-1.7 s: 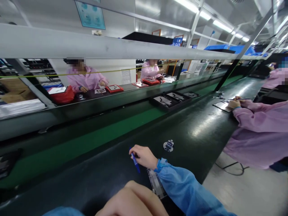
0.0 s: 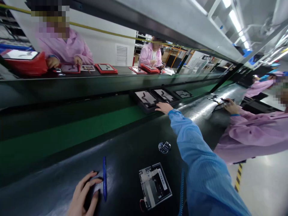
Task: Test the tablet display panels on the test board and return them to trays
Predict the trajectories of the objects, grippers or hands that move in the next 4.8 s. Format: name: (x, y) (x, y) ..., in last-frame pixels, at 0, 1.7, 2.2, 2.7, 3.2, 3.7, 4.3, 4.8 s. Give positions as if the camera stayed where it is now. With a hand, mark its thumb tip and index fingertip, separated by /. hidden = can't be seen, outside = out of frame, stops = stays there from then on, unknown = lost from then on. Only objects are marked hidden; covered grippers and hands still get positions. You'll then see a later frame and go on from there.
test circuit board: (155, 185) (155, 185) (155, 185) (155, 185) (138, 200) (137, 204) stops
black foam tray: (154, 98) (175, 129) (177, 142) (172, 139) stops
tablet display panel with flex cable: (146, 98) (146, 98) (146, 98) (146, 98) (146, 98) (156, 124) (155, 125) (157, 117)
left hand: (96, 188)/(100, 182) (142, 130)/(145, 125) (140, 136)/(147, 131) (135, 146)/(141, 138) (124, 155)/(131, 147) (155, 134)/(145, 130) (150, 131)/(146, 127) (155, 123)/(152, 123)
right hand: (155, 109)/(157, 107) (209, 156)/(209, 146) (204, 189)/(213, 180) (208, 183)/(220, 175) outside/(133, 205) outside/(131, 213) outside/(134, 212) outside/(134, 213)

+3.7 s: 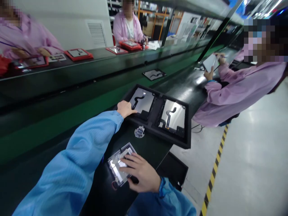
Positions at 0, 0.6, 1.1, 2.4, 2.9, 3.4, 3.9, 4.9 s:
blue pen: (103, 149) (103, 149) (103, 149) (127, 160) (121, 163) (120, 174) (124, 156) (124, 157)
test circuit board: (123, 164) (125, 163) (124, 163) (118, 164) (119, 161) (117, 160) (120, 159) (120, 159)
tablet display panel with flex cable: (142, 103) (141, 102) (136, 98) (23, 214) (38, 197) (66, 175) (69, 172) (69, 173)
left hand: (137, 110)/(128, 109) (132, 109)/(128, 106) (131, 98)/(128, 99) (55, 186)/(57, 179) (88, 168)/(82, 170) (101, 180)/(103, 173) (105, 166)/(107, 164) (106, 166)/(107, 165)
right hand: (127, 181)/(118, 171) (131, 178)/(121, 170) (127, 180)/(121, 170) (122, 155)/(119, 155) (114, 163)/(112, 158) (107, 174)/(111, 172) (117, 154)/(118, 154) (116, 155)/(117, 155)

